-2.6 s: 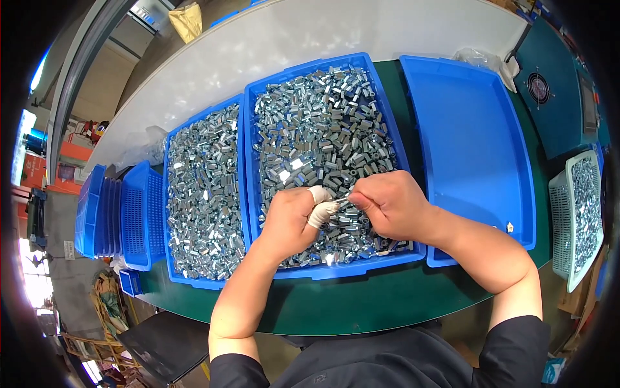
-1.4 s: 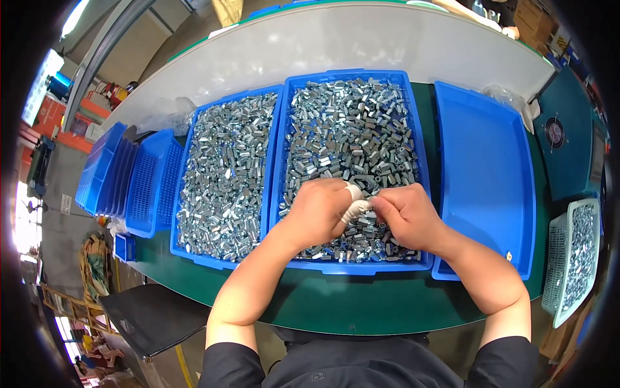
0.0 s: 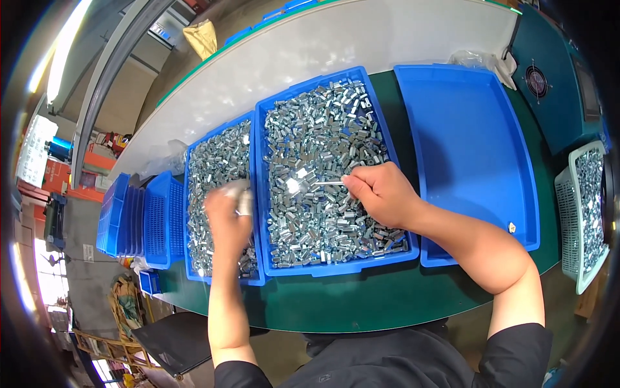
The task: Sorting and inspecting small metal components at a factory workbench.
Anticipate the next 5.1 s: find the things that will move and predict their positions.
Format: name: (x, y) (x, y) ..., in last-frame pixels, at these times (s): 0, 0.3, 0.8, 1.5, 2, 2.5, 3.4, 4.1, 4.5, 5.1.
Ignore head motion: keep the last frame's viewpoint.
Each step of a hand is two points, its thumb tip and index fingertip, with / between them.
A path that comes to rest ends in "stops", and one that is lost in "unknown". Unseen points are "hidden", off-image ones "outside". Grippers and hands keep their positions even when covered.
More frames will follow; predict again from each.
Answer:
thin metal gauge rod: (330, 183) (331, 177) (334, 184) (345, 197) (339, 191) (332, 184) (322, 181) (329, 169) (328, 175) (335, 180)
small silver hex coupling nut: hidden hidden (312, 181) (339, 197) hidden hidden hidden hidden hidden hidden
left hand: (248, 196)/(245, 183) (317, 182)/(321, 166) (298, 172)/(305, 167) (338, 203)/(337, 198) (342, 202)/(340, 193) (242, 157)/(228, 146) (324, 121)/(325, 106) (324, 199)/(331, 178) (326, 190)/(325, 176) (315, 183)/(311, 163)
right hand: (347, 180)/(358, 195) (344, 174)/(353, 190) (348, 181)/(358, 196) (349, 197)/(360, 206) (344, 195)/(357, 210) (348, 181)/(359, 195) (337, 181)/(353, 197) (345, 167)/(351, 188) (345, 173)/(351, 192) (350, 179)/(357, 194)

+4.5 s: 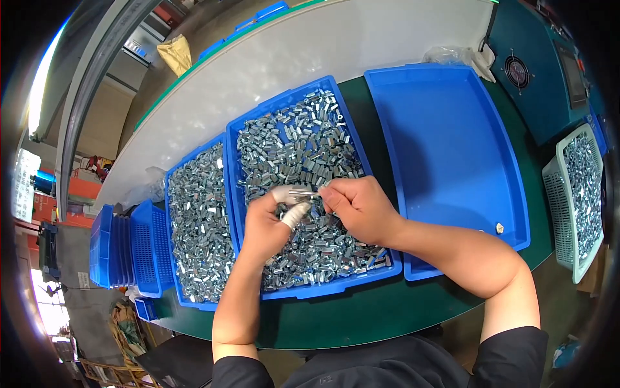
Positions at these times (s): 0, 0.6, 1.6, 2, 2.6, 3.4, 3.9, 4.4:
thin metal gauge rod: (306, 194) (314, 198) (319, 207) (321, 209) (319, 206) stops
small silver hex coupling nut: hidden (292, 198) (306, 210) hidden hidden hidden hidden hidden
left hand: (306, 207)/(304, 194) (294, 202)/(288, 182) (308, 214)/(309, 195) (308, 214)/(304, 208) (322, 219)/(320, 206) (287, 204)/(296, 186) (287, 190)/(287, 177) (294, 206)/(295, 195)
right hand: (323, 191)/(331, 208) (328, 196)/(337, 211) (329, 203)/(338, 211) (329, 207)/(337, 214) (328, 209)/(340, 223) (329, 197)/(340, 214) stops

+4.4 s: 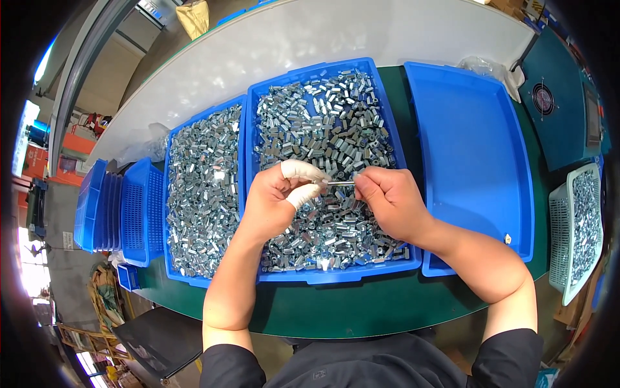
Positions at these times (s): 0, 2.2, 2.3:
left hand: (316, 184)/(318, 172) (306, 174)/(298, 166) (307, 174)/(299, 166)

